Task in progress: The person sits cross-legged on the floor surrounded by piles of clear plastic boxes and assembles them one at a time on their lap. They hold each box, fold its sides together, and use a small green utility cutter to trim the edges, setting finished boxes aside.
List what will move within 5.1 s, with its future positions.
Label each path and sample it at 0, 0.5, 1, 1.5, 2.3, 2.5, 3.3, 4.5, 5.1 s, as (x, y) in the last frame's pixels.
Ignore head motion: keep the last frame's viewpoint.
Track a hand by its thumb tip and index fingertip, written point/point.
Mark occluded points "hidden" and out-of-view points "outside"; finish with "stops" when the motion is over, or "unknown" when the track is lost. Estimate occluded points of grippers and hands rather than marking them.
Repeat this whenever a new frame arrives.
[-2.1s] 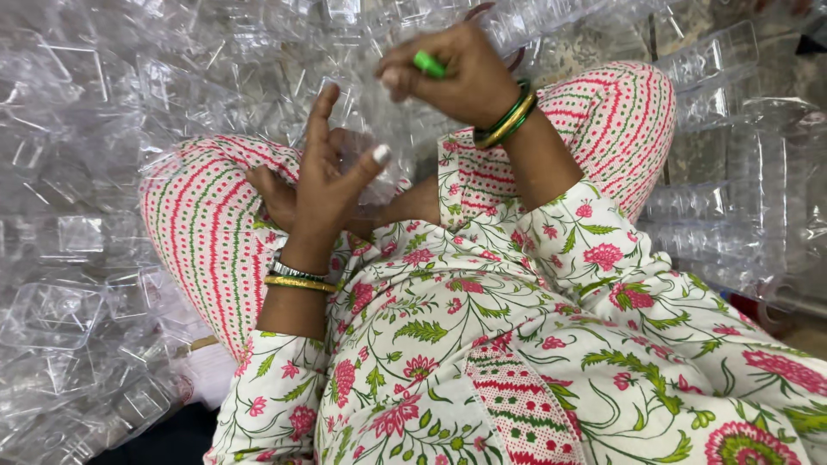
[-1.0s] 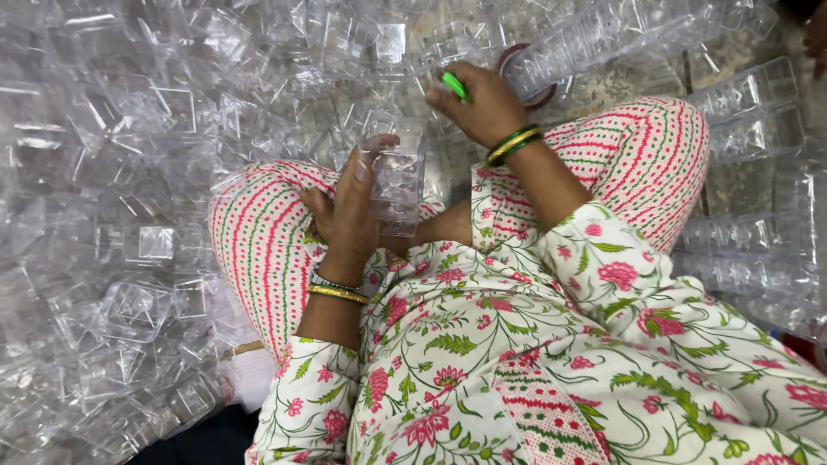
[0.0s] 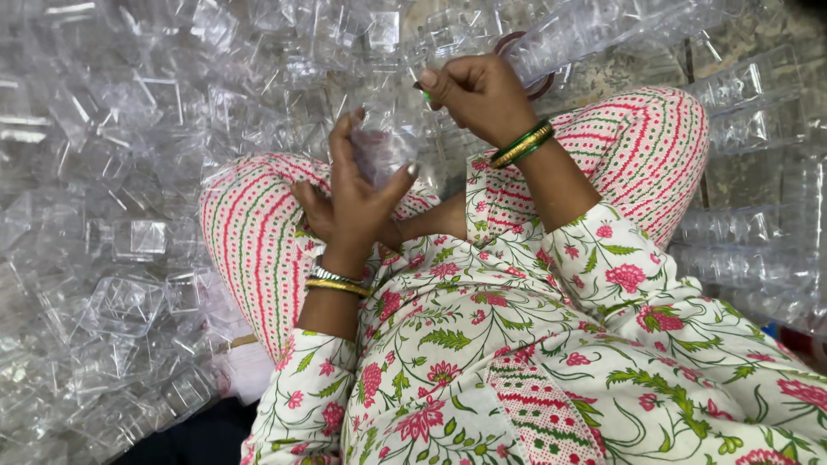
green utility cutter: (425, 94) (410, 116) (452, 81) (444, 90) (410, 136) (411, 154) (411, 149) (423, 109) (450, 101)
stack of clear plastic boxes: (384, 152) (368, 129) (364, 137) (367, 138) (353, 142) (342, 147) (343, 139) (386, 149) (360, 145)
left hand: (404, 171)/(355, 118) (392, 151)/(334, 113) (393, 148)/(324, 112) (375, 142)/(331, 105) (303, 139)/(317, 112) (293, 141)/(319, 116) (285, 143)/(301, 103) (372, 155)/(362, 123) (336, 149)/(338, 126)
right hand: (427, 75)/(437, 107) (400, 102)/(427, 130) (423, 85)/(440, 101) (422, 104)/(439, 95) (379, 171)/(370, 120) (378, 186)/(365, 129) (390, 184)/(376, 119) (421, 98)/(429, 112) (431, 128)/(448, 111)

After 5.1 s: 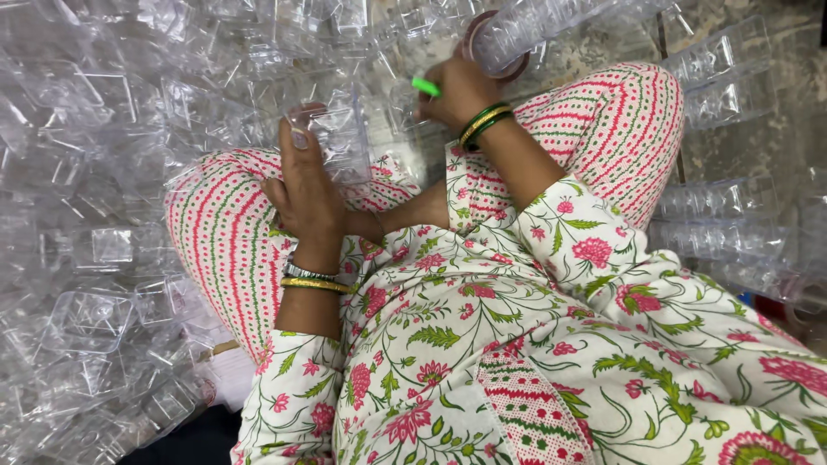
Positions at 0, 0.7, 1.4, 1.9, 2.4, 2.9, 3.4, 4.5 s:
green utility cutter: (426, 87) (462, 70) (432, 65) (409, 122) (467, 122) (410, 98) (432, 41) (403, 71)
stack of clear plastic boxes: (336, 136) (373, 131) (371, 155) (389, 199) (367, 157) (371, 142) (367, 142) (331, 141)
left hand: (311, 141)/(311, 117) (357, 135)/(351, 107) (340, 145)/(361, 124) (357, 159)/(390, 163) (341, 137)/(342, 128) (368, 145)/(335, 117) (375, 153)/(349, 119) (276, 146)/(280, 111)
right hand: (408, 115)/(424, 96) (422, 79)/(408, 63) (424, 43)/(410, 52) (405, 113)/(444, 117) (448, 106)/(459, 123) (407, 89)/(431, 109) (428, 40)/(439, 61) (386, 78)/(367, 12)

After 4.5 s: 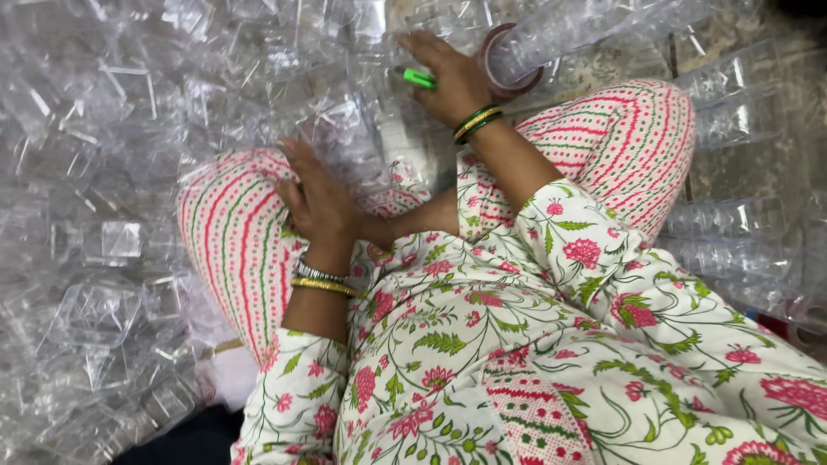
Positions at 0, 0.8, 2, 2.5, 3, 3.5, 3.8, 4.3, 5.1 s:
green utility cutter: (419, 79) (449, 65) (444, 119) (454, 86) (435, 86) (433, 104) (469, 49) (465, 87) (470, 92)
stack of clear plastic boxes: (342, 145) (361, 155) (358, 177) (341, 155) (361, 159) (364, 162) (372, 154) (395, 137) (401, 133)
clear plastic box: hidden (418, 98) (426, 131) (400, 94) (386, 104) hidden hidden hidden hidden
left hand: (288, 147)/(294, 113) (306, 146)/(294, 121) (283, 149)/(361, 116) (282, 142)/(319, 115) (324, 183)/(310, 129) (333, 168)/(311, 122) (346, 156)/(332, 113) (417, 158)/(379, 114) (419, 173)/(347, 110)
right hand: (401, 85)/(386, 20) (418, 70)/(422, 76) (422, 130)/(424, 136) (416, 72)/(423, 95) (404, 111)/(423, 119) (407, 122)/(388, 91) (431, 84)/(440, 58) (435, 136)/(444, 95) (447, 154)/(424, 60)

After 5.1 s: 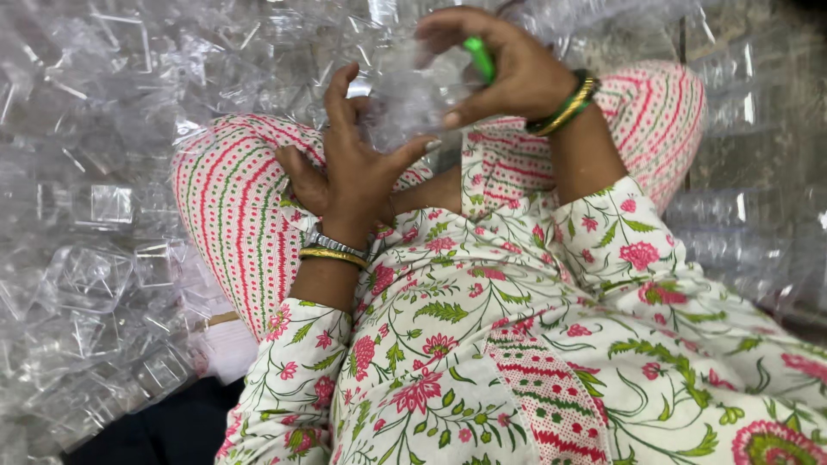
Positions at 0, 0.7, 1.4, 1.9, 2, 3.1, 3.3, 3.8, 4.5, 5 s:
green utility cutter: (481, 59) (663, 110) (734, 225) (682, 195) (672, 191) (371, 86) (395, 53) (403, 45) (409, 60) (461, 15)
stack of clear plastic boxes: (407, 101) (588, 68) (694, 220) (687, 166) (683, 164) hidden hidden hidden hidden hidden
stack of clear plastic boxes: hidden hidden hidden hidden hidden hidden hidden (354, 93) (332, 95) (348, 96)
left hand: (423, 145)/(352, 74) (245, 155)/(278, 54) (378, 153)/(317, 83) (389, 152)/(330, 84) (388, 153)/(330, 84) (298, 87)/(260, 52) (324, 86)/(287, 50) (289, 69)/(347, 66) (296, 78)/(325, 57) (368, 103)/(341, 77)
right hand: (454, 124)/(435, 23) (591, 131)/(620, 95) (759, 177)/(825, 169) (647, 174)/(682, 169) (646, 166)/(675, 164) (379, 77)/(354, 68) (383, 58)/(377, 48) (386, 52)/(382, 35) (392, 69)/(382, 16) (416, 27)/(410, 19)

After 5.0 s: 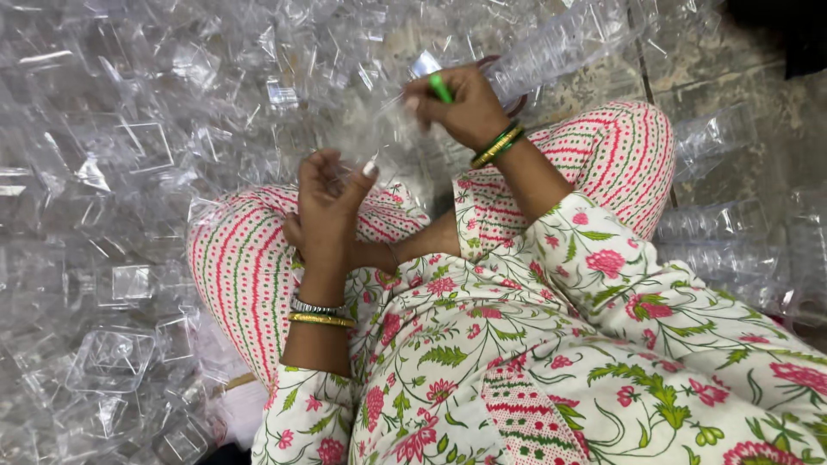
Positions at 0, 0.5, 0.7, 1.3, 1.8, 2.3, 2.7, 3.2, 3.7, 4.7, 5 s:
green utility cutter: (441, 88) (351, 68) (365, 82) (473, 94) (417, 103) (402, 155) (417, 123) (457, 101) (466, 101) (406, 124) (386, 123)
stack of clear plastic boxes: (346, 165) (364, 167) (356, 173) (371, 165) (358, 169) (360, 166) (349, 176) (378, 161) (385, 166) (349, 161) (348, 160)
left hand: (365, 171)/(339, 149) (364, 193)/(347, 139) (338, 186)/(339, 137) (388, 184)/(349, 146) (378, 188)/(337, 142) (371, 182)/(336, 142) (349, 172)/(322, 139) (394, 183)/(352, 142) (402, 195)/(362, 136) (376, 173)/(309, 137) (374, 170)/(305, 132)
right hand: (402, 101)/(396, 95) (326, 74)/(311, 32) (347, 94)/(347, 73) (436, 91)/(429, 86) (405, 117)/(395, 103) (406, 146)/(412, 154) (409, 128)/(396, 110) (423, 122)/(424, 111) (414, 129)/(414, 119) (410, 112)/(410, 135) (390, 124)/(398, 152)

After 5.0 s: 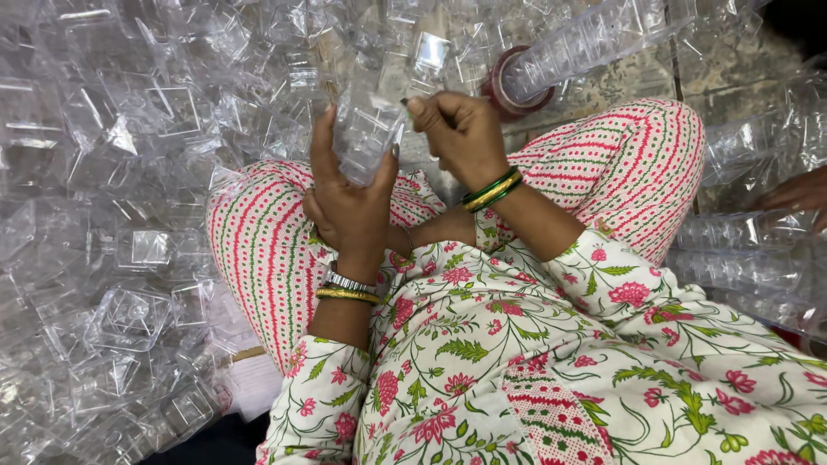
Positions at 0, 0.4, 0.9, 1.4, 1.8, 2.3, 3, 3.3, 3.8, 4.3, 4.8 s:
green utility cutter: (407, 105) (430, 88) (466, 68) (470, 59) (435, 87) (445, 98) (517, 69) (476, 57) (487, 111) (490, 97) (485, 110)
stack of clear plastic boxes: (366, 139) (337, 145) (368, 139) (415, 146) (404, 131) (397, 137) (403, 136) (404, 136) (407, 151) (424, 153) (403, 165)
left hand: (392, 152)/(325, 108) (376, 149)/(301, 116) (395, 149)/(347, 121) (426, 179)/(388, 130) (413, 173)/(371, 124) (410, 172)/(367, 125) (414, 171)/(366, 112) (394, 172)/(350, 104) (392, 167)/(381, 117) (410, 215)/(391, 112) (394, 154)/(390, 130)
right hand: (411, 106)/(417, 136) (398, 104)/(403, 91) (437, 70)/(435, 60) (450, 91)/(437, 84) (423, 96)/(424, 54) (442, 105)/(448, 85) (504, 28)/(493, 12) (462, 63)/(460, 58) (484, 26)/(461, 58) (505, 18)/(455, 43) (487, 28)/(465, 50)

